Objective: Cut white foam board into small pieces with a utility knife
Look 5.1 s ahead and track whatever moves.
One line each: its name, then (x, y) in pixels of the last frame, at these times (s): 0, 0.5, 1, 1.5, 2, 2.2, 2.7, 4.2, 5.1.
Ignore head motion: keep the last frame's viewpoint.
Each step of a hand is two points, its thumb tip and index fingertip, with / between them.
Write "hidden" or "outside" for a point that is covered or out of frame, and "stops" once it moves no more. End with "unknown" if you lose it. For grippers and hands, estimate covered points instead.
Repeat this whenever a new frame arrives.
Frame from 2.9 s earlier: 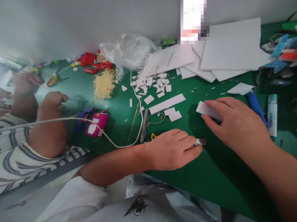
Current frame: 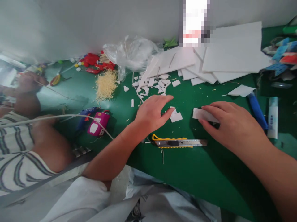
yellow utility knife: (179, 143) (179, 143) (179, 143) (179, 143) (179, 143) (179, 143) (179, 143) (165, 119) hidden
wide white foam strip: (208, 115) (208, 115) (208, 115) (208, 115) (208, 115) (208, 115) (208, 115) (212, 118) (196, 116)
small white foam rectangle: (176, 118) (176, 118) (176, 118) (176, 118) (176, 118) (176, 118) (177, 120) (172, 105) (172, 105)
left hand: (171, 108)/(171, 100) (179, 123)/(178, 103) (169, 112)/(173, 103) (169, 112)/(175, 104) (169, 113)/(175, 105) (169, 113)/(175, 104) (168, 113)/(175, 105) (162, 126)/(170, 113) (172, 133)/(182, 115)
right hand: (202, 117)/(200, 111) (203, 119)/(200, 111) (203, 118)/(201, 112) (204, 117)/(201, 111) (203, 117)/(200, 112) (203, 118)/(200, 112) (203, 118)/(199, 113) (218, 119)/(217, 117) (196, 119)/(198, 118)

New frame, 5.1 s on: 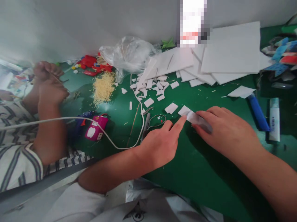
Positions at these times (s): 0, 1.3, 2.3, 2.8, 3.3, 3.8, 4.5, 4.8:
yellow utility knife: hidden hidden (174, 135) (178, 153) stops
wide white foam strip: (196, 119) (195, 118) (199, 114) (190, 122) (192, 128) (190, 127) (205, 111) (208, 108)
small white foam square: hidden hidden hidden hidden hidden hidden (168, 117) (176, 123)
left hand: (172, 136)/(182, 117) (174, 139)/(184, 118) (170, 153)/(180, 133) (179, 121)/(175, 120) (183, 129)/(184, 131) (182, 125)/(177, 126) (173, 116)/(169, 115) (180, 125)/(180, 120)
right hand: (197, 122)/(198, 120) (194, 120)/(196, 119) (200, 117)/(200, 114) (197, 126)/(186, 119) (195, 133)/(183, 123) (193, 130)/(186, 122) (205, 115)/(200, 105) (205, 115)/(202, 108)

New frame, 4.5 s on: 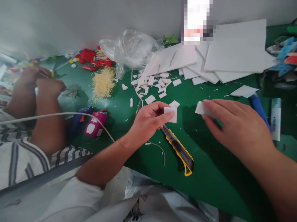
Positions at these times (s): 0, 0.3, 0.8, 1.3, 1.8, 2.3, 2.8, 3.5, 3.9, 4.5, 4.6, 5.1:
yellow utility knife: (179, 150) (179, 150) (184, 151) (188, 150) (183, 150) (186, 158) (168, 121) (159, 115) (165, 113) (164, 114) (164, 114) (171, 127)
wide white foam strip: (208, 110) (210, 107) (215, 106) stops
small white foam square: (170, 115) (177, 122) (185, 126) (181, 124) (186, 123) (187, 124) (186, 126) (186, 125) (187, 124) (192, 123) stops
left hand: (175, 114)/(171, 113) (181, 123)/(182, 118) (186, 132)/(189, 120) (194, 151)/(182, 144) (191, 154)/(191, 147) (194, 175)/(190, 178) (163, 129)/(164, 128) (156, 121)/(146, 119) (156, 120)/(149, 120) (156, 121)/(151, 123) (156, 121)/(154, 119) (162, 133)/(174, 125)
right hand: (207, 114)/(203, 104) (208, 114)/(204, 107) (202, 119)/(200, 116) (186, 129)/(189, 122) (194, 126)/(186, 118) (190, 129)/(191, 121) (190, 129)/(191, 119) (192, 128)/(188, 120) (192, 128)/(192, 121) (193, 128)/(194, 118) (193, 128)/(195, 118) (195, 127)/(193, 120)

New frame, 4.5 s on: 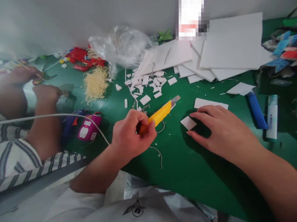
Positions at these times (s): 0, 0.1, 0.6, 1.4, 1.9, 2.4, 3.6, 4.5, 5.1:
yellow utility knife: (158, 117) (158, 117) (165, 130) (171, 136) (172, 136) (172, 136) (171, 140) (170, 141) (169, 142)
left hand: (151, 123)/(144, 126) (150, 123)/(147, 122) (157, 136)/(169, 127) (160, 148)/(173, 136) (169, 147)/(172, 136) (170, 145)/(173, 136) (164, 154)/(172, 141) (160, 156)/(169, 145) (161, 155)/(170, 145)
right hand: (189, 128)/(190, 118) (190, 128)/(191, 118) (191, 127)/(189, 120) (191, 126)/(192, 121) (191, 125)/(193, 122) (191, 125)/(192, 121) (189, 125)/(193, 123) stops

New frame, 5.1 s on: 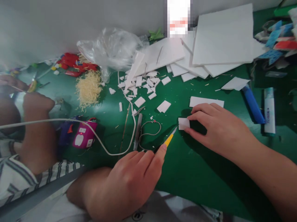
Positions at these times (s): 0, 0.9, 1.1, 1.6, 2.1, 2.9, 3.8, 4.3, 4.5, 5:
yellow utility knife: (166, 144) (167, 137) (166, 138) (169, 142) (172, 143) (173, 144) (171, 147) (170, 147) stops
left hand: (158, 160)/(166, 148) (161, 149)/(168, 137) (161, 149)/(167, 137) (163, 155)/(169, 142) (165, 157)/(172, 145) (168, 155)/(174, 145) (164, 162)/(172, 150) (161, 163)/(170, 152) (159, 161)/(169, 151) (155, 160)/(168, 153)
right hand: (185, 125)/(189, 123) (188, 126)/(188, 122) (191, 127)/(188, 123) (192, 124)/(184, 119) (191, 124)/(186, 120) stops

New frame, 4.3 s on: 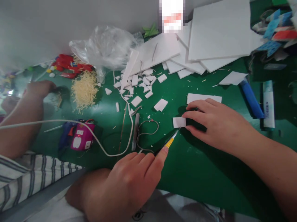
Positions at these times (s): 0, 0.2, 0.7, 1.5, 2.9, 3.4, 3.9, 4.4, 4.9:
yellow utility knife: (167, 146) (167, 146) (165, 146) (152, 139) (168, 134) (168, 135) (166, 136) (164, 138) (158, 143)
left hand: (158, 162)/(167, 151) (156, 161)/(167, 150) (152, 160)/(165, 152) (150, 144)/(156, 133) (163, 146)/(168, 134) (163, 147)/(170, 135) (159, 149)/(169, 138) (157, 153)/(167, 141) (149, 154)/(162, 143)
right hand: (187, 122)/(183, 119) (188, 122)/(183, 119) (188, 122)/(183, 120) (180, 127)/(185, 116) (188, 121)/(184, 116) stops

